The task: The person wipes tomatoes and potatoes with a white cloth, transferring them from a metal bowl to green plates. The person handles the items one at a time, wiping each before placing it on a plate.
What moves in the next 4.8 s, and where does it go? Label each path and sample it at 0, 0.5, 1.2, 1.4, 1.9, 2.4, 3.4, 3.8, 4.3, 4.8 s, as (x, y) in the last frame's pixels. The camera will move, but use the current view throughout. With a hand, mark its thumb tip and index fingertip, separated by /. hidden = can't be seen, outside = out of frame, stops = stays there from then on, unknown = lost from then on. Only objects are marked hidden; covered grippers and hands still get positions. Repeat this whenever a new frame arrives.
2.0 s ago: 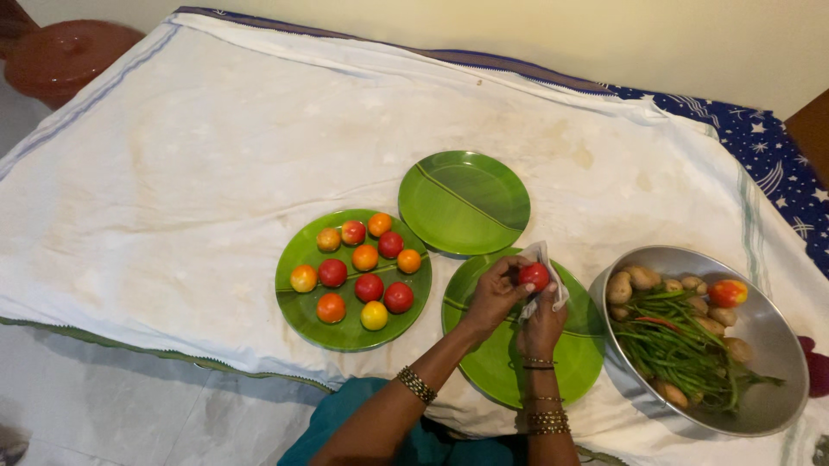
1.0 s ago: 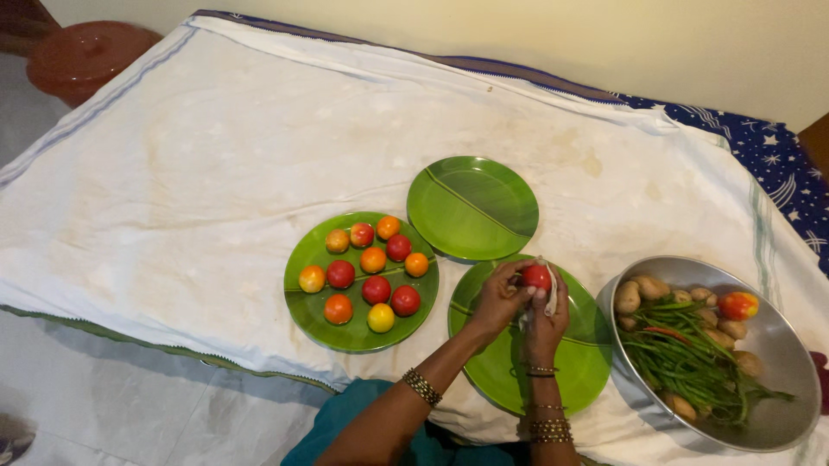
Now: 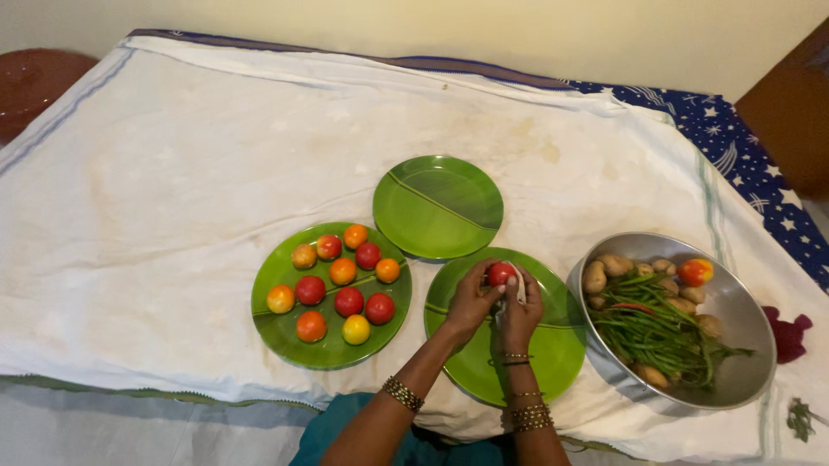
red tomato: (500, 274) (504, 276) (500, 281) (510, 283) (507, 276) (501, 274) (498, 271) (496, 270) (497, 283) (436, 255)
white wiping cloth: (516, 287) (513, 295) (515, 293) (512, 306) (504, 307) (502, 297) (509, 295) (507, 294) (518, 285) (496, 292)
left hand: (504, 289)/(500, 262) (506, 295)/(505, 262) (508, 297)/(506, 261) (512, 299)/(510, 268) (502, 277)/(507, 258) (496, 274)/(504, 258) (495, 272)/(501, 256) (498, 276)/(502, 253) (501, 297)/(503, 268) (452, 263)/(435, 237)
right hand: (513, 278)/(513, 268) (518, 277)/(510, 269) (523, 279)/(511, 275) (539, 279)/(518, 274) (530, 280)/(517, 266) (509, 282)/(515, 263) stops

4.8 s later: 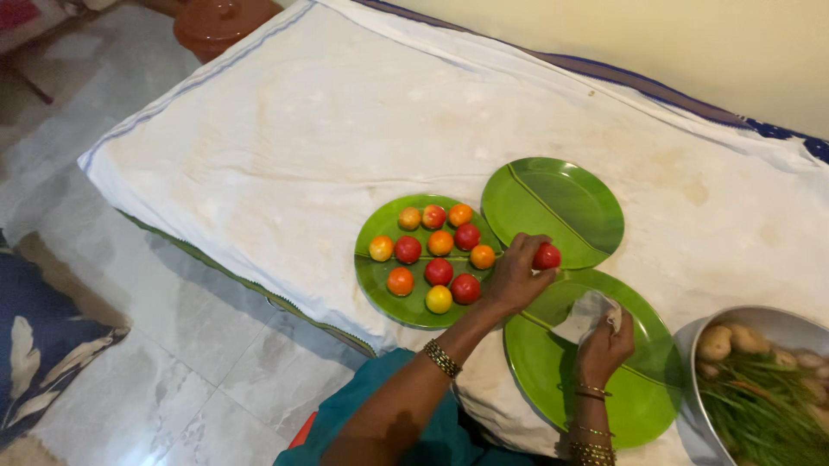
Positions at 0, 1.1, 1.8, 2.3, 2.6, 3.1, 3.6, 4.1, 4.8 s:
red tomato: (545, 256) (399, 300) (398, 300) (390, 297) stops
red and yellow tomato: outside outside outside outside outside outside outside (728, 365) (592, 341)
white wiping cloth: (589, 317) (587, 326) (584, 323) (581, 324) (604, 341) (697, 389) outside outside (634, 343)
left hand: (555, 271)/(547, 240) (404, 313)/(405, 285) (403, 315)/(402, 281) (523, 329)/(529, 300) (596, 336)/(592, 302) (578, 313)/(579, 305) (584, 321)/(588, 336) (585, 316)/(590, 332) (599, 341)/(612, 325)
right hand: (608, 311)/(607, 302) (608, 320)/(603, 320) (607, 315)/(598, 318) (604, 319)/(598, 317) (632, 338)/(623, 328) (702, 394)/(726, 401) outside outside (635, 343)/(625, 337)

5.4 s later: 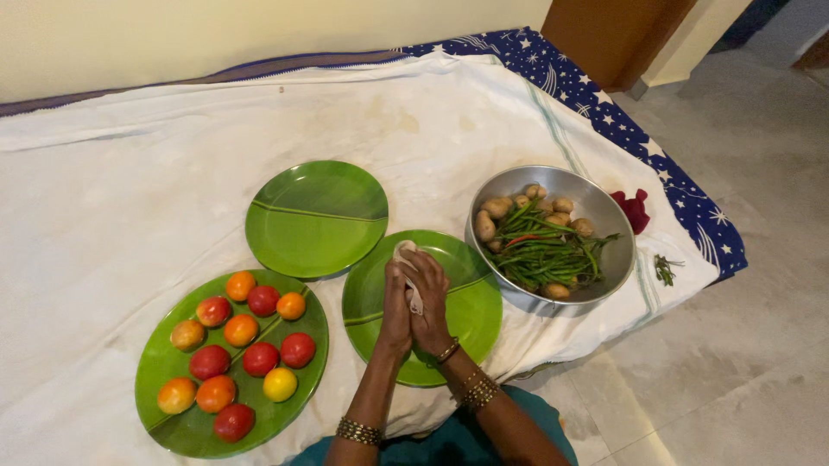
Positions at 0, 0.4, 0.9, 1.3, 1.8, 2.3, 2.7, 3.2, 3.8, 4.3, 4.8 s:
red and yellow tomato: (407, 274) (428, 272) (428, 270) (439, 275) (424, 272) (426, 269) (403, 265) (432, 265) (433, 266) (428, 260) (441, 274)
white wiping cloth: (409, 273) (438, 271) (443, 272) (449, 273) (426, 274) (427, 273) (404, 272) (431, 283) (437, 285) (433, 273) (451, 269)
left hand: (398, 270)/(409, 252) (430, 278)/(428, 254) (435, 286)/(424, 252) (440, 291)/(436, 260) (431, 277)/(425, 263) (434, 274)/(424, 258) (399, 258)/(403, 254) (421, 262)/(435, 266) (429, 269)/(442, 270) (429, 270)/(429, 257) (448, 288)/(441, 272)
right hand: (405, 289)/(399, 261) (446, 270)/(428, 251) (446, 269)/(428, 250) (461, 257)/(433, 246) (439, 269)/(416, 257) (442, 262)/(426, 241) (404, 288)/(395, 253) (437, 258)/(424, 257) (450, 253)/(434, 254) (437, 261)/(427, 254) (463, 246)/(438, 254)

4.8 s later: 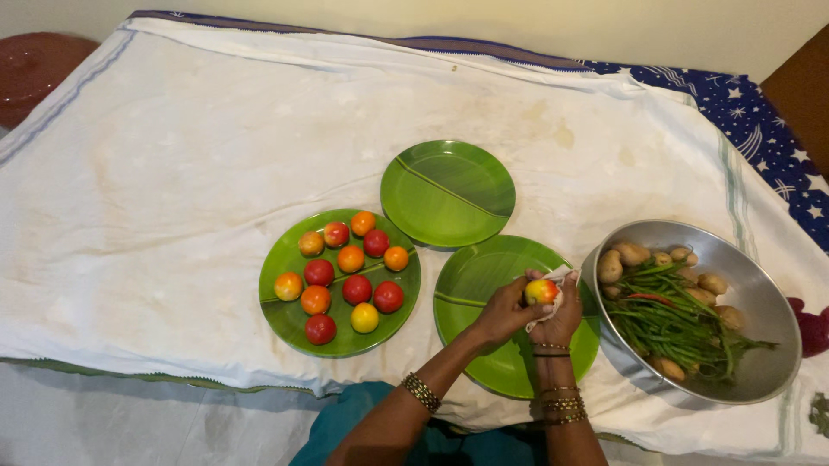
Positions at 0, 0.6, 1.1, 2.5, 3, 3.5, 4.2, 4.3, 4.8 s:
red and yellow tomato: (541, 293) (535, 278) (537, 281) (528, 283) (533, 281) (521, 274) (531, 268) stops
white wiping cloth: (554, 293) (537, 281) (541, 295) (536, 279) (549, 275) (531, 276) (542, 278) stops
left hand: (549, 308)/(546, 290) (517, 308)/(544, 265) (540, 302)/(543, 262) (527, 272)/(532, 277) (539, 286)/(542, 269) (525, 289)/(532, 255) (533, 279)/(538, 256) (534, 282)/(540, 258) (533, 285)/(527, 278)
right hand: (578, 275)/(547, 273) (546, 268)/(534, 267) (565, 272)/(546, 271) (563, 282)/(535, 263) (566, 276)/(541, 260) (538, 267)/(526, 257) (546, 273)/(540, 260) stops

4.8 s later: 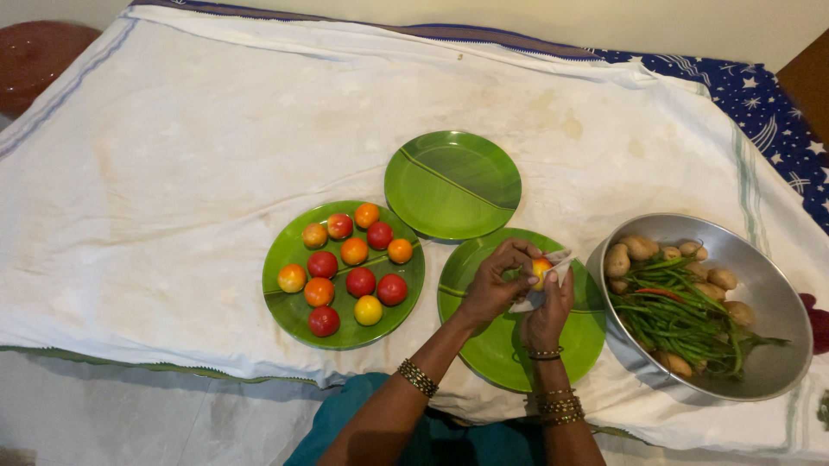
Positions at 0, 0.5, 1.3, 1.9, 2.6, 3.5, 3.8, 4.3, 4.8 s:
red and yellow tomato: (539, 269) (536, 275) (534, 276) (518, 259) (514, 264) (534, 269) (532, 274) stops
white wiping cloth: (549, 276) (548, 278) (548, 277) (530, 264) (525, 262) (541, 278) (537, 284) (535, 293) (537, 293)
left hand: (536, 282)/(531, 275) (533, 281)/(527, 276) (532, 273)/(536, 269) (525, 266)/(525, 250) (513, 280)/(517, 254) (535, 291)/(540, 257) (531, 297)/(540, 258) (533, 296)/(538, 260) (533, 286)/(540, 266)
right hand: (556, 272)/(550, 259) (549, 276)/(548, 262) (547, 275)/(545, 261) (532, 272)/(532, 251) (524, 270)/(518, 250) (554, 268)/(543, 252) (552, 267)/(539, 254) stops

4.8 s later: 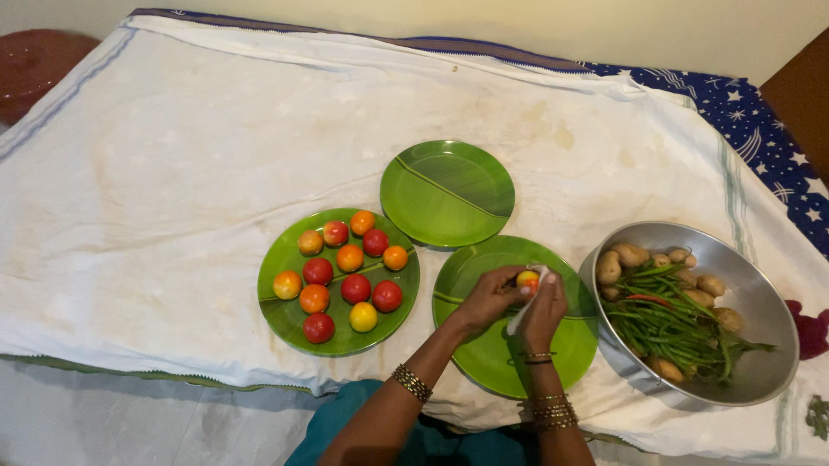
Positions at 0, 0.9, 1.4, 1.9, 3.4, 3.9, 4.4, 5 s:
red and yellow tomato: (527, 282) (527, 286) (410, 233) (301, 250) (308, 257) stops
white wiping cloth: (532, 298) (541, 284) (536, 289) (530, 288) (564, 346) outside outside outside
small yellow-orange tomato: (310, 243) (310, 243) (310, 243) (310, 243) (268, 297) (287, 326) (294, 320) (300, 314)
left hand: (528, 291)/(535, 272) (527, 305)/(534, 268) (413, 248)/(400, 216) (301, 257)/(289, 240) (268, 303)/(259, 278) (284, 347)/(272, 321) (291, 344)/(285, 331) (279, 284)/(286, 260)
right hand: (552, 272)/(534, 266) (543, 278)/(536, 272) (548, 273)/(538, 273) (541, 273)/(532, 267) (577, 338)/(568, 325) outside outside outside

